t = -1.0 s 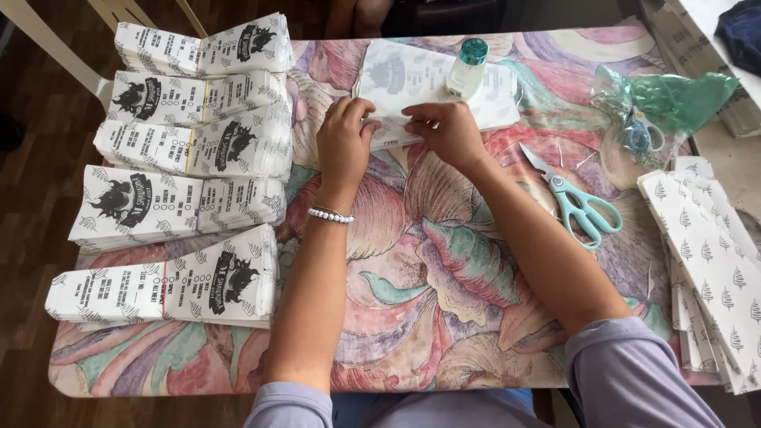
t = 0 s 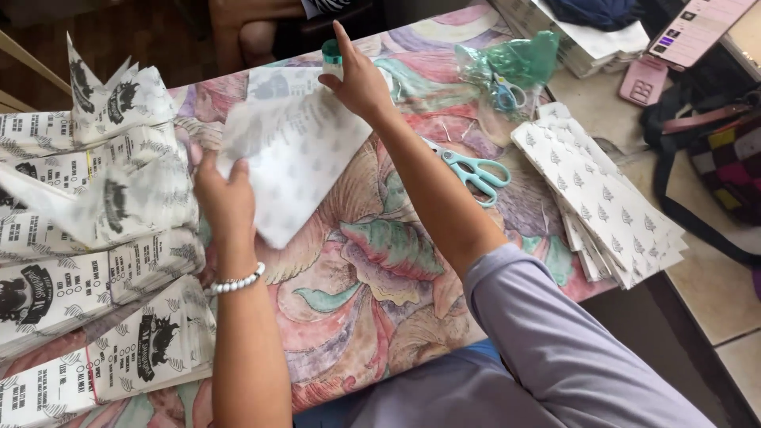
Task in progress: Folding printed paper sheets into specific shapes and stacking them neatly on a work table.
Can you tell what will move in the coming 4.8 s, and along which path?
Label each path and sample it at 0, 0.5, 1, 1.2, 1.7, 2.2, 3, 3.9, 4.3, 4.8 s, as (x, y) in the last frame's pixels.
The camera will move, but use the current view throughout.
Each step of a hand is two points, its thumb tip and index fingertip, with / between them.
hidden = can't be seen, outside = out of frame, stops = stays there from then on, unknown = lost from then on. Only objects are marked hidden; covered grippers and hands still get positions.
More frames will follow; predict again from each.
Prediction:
thin bunch of white printed paper sheets: (291, 155) (295, 192) (379, 221) (384, 238) (385, 309) (416, 353) (421, 332) (415, 278) (425, 285) (416, 272)
left hand: (245, 162)/(214, 143) (242, 205)/(229, 186) (325, 245)/(310, 226) (322, 251)/(311, 234) (345, 283)/(341, 264) (377, 257)/(353, 274) (375, 279)/(374, 272) (331, 280)/(333, 261) (333, 293)/(331, 292) (345, 310)/(320, 269)
right hand: (321, 77)/(336, 20) (379, 174)/(364, 121) (446, 234)/(475, 178) (455, 240)/(487, 184) (497, 357)/(476, 248) (422, 260)/(427, 219) (468, 311)/(473, 232) (487, 260)/(512, 202) (505, 262)/(550, 202) (488, 253)/(538, 197)

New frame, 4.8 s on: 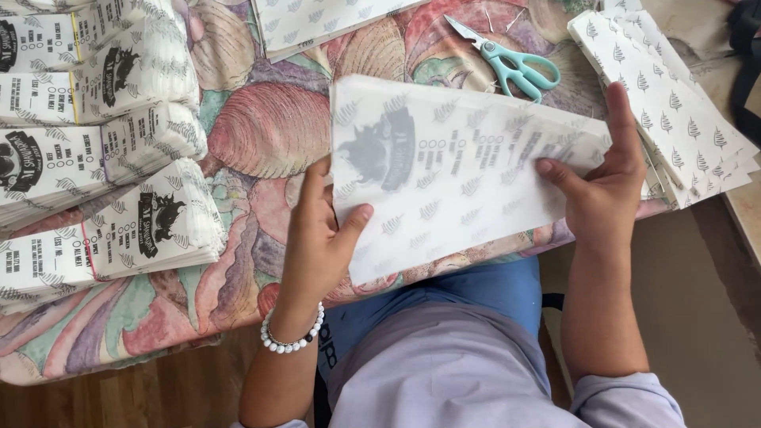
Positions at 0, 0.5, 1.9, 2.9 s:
thin bunch of white printed paper sheets: (454, 172) (444, 156) (445, 175) (422, 149)
left hand: (369, 206)/(344, 157) (359, 205)/(352, 182) (340, 188)/(346, 182) (321, 186)/(327, 173)
right hand: (538, 161)/(615, 88) (532, 172)/(601, 125) (531, 175)/(612, 134) (538, 166)/(600, 131)

